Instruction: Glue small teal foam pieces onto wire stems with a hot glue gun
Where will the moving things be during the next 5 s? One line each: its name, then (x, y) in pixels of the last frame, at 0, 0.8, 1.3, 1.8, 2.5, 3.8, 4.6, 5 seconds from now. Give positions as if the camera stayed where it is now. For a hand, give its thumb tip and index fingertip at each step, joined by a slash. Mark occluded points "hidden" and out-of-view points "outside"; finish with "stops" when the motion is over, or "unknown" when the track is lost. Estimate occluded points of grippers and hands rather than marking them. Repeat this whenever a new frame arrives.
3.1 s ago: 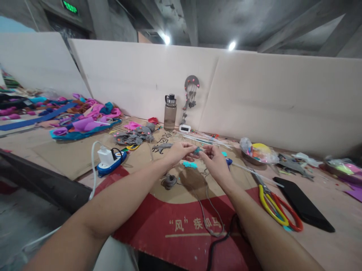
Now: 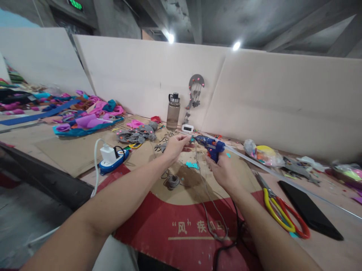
blue hot glue gun: (212, 144) (211, 144) (212, 145) (212, 144) (212, 144) (212, 144) (223, 143) (227, 153)
left hand: (193, 136)/(191, 139) (192, 136)/(192, 139) (192, 137)/(192, 139) (192, 137)/(191, 139) (192, 136)/(192, 139) (192, 137)/(192, 139) (186, 134)/(186, 136) (193, 135)/(191, 138)
right hand: (207, 155)/(209, 153) (206, 155)/(208, 153) (206, 155)/(207, 152) (206, 155)/(208, 153) (207, 155)/(209, 154) (207, 156)/(208, 154) (214, 151)/(218, 152) unknown

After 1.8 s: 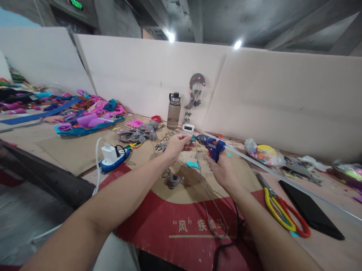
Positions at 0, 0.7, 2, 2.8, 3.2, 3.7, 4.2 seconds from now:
small teal foam star on grey string: (193, 139) (193, 139) (193, 139) (188, 135) (194, 137) (203, 145) (204, 147)
blue hot glue gun: (213, 143) (213, 143) (213, 143) (224, 142) (228, 152) (233, 167) (233, 167)
left hand: (192, 137)/(192, 139) (193, 136)/(192, 139) (193, 136)/(192, 139) (187, 133)/(186, 135) (193, 134)/(192, 137) (202, 143)/(203, 144) (204, 144)/(203, 147)
right hand: (207, 155)/(209, 153) (208, 155)/(210, 153) (207, 155)/(209, 153) (215, 151)/(219, 151) unknown

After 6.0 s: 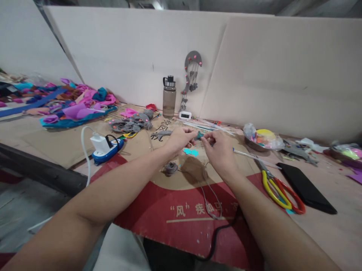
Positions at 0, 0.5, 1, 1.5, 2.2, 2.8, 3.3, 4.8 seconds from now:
small teal foam star on grey string: (200, 135) (201, 137) (204, 138) (208, 138) (211, 135) (208, 137) stops
left hand: (199, 134)/(197, 136) (199, 137)/(201, 138) (204, 136)/(203, 138) (193, 134)/(186, 133) (193, 133)/(192, 133) (191, 131)/(190, 135) (199, 125)/(196, 129) (194, 120)/(196, 128)
right hand: (203, 139)/(204, 141) (205, 138)/(208, 138) (207, 138)/(207, 140) (212, 138)/(213, 140) (215, 137)/(216, 139) (213, 138)/(213, 140) stops

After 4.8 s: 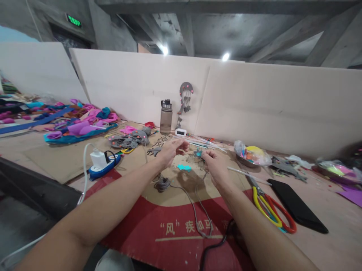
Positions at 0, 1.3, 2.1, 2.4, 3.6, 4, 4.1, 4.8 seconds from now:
left hand: (185, 138)/(188, 145) (193, 157)/(193, 157) (193, 157)/(193, 157) (195, 156)/(195, 157) (194, 155)/(195, 155) (191, 154)/(191, 155) stops
right hand: (201, 154)/(203, 156) (195, 157)/(197, 160) (196, 157)/(198, 160) (197, 156)/(199, 159) (198, 157)/(199, 159) (195, 155)/(196, 153) (195, 156)/(196, 151) (198, 154)/(200, 157)

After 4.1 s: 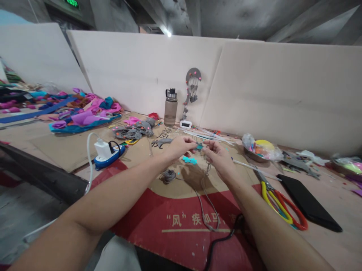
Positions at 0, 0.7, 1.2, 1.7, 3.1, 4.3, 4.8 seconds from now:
small teal foam star on grey string: (200, 148) (202, 149) (201, 152) (200, 153) (199, 151) (197, 143) (194, 137)
left hand: (197, 146)/(197, 147) (200, 145)/(199, 148) (204, 146)/(200, 154) (204, 149)/(200, 153) (199, 149)/(197, 151) (198, 142)/(194, 143) (195, 137)/(190, 138)
right hand: (202, 148)/(203, 144) (206, 147)/(207, 150) (205, 150)/(202, 152) (202, 151)/(201, 149) (205, 150)/(204, 148) (205, 147)/(203, 154) unknown

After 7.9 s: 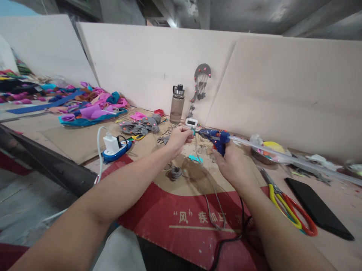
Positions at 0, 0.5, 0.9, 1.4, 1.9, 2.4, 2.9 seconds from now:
small teal foam star on grey string: (193, 132) (193, 131) (196, 133) (204, 140) (205, 143) (206, 144) (208, 145)
blue hot glue gun: (216, 136) (225, 136) (231, 146) (238, 159) (238, 159) hidden hidden
left hand: (193, 133)/(190, 132) (192, 132)/(189, 132) (196, 134)/(193, 131) (204, 142)/(199, 139) (205, 144)/(199, 141) (206, 144)/(202, 142) (208, 147)/(204, 143)

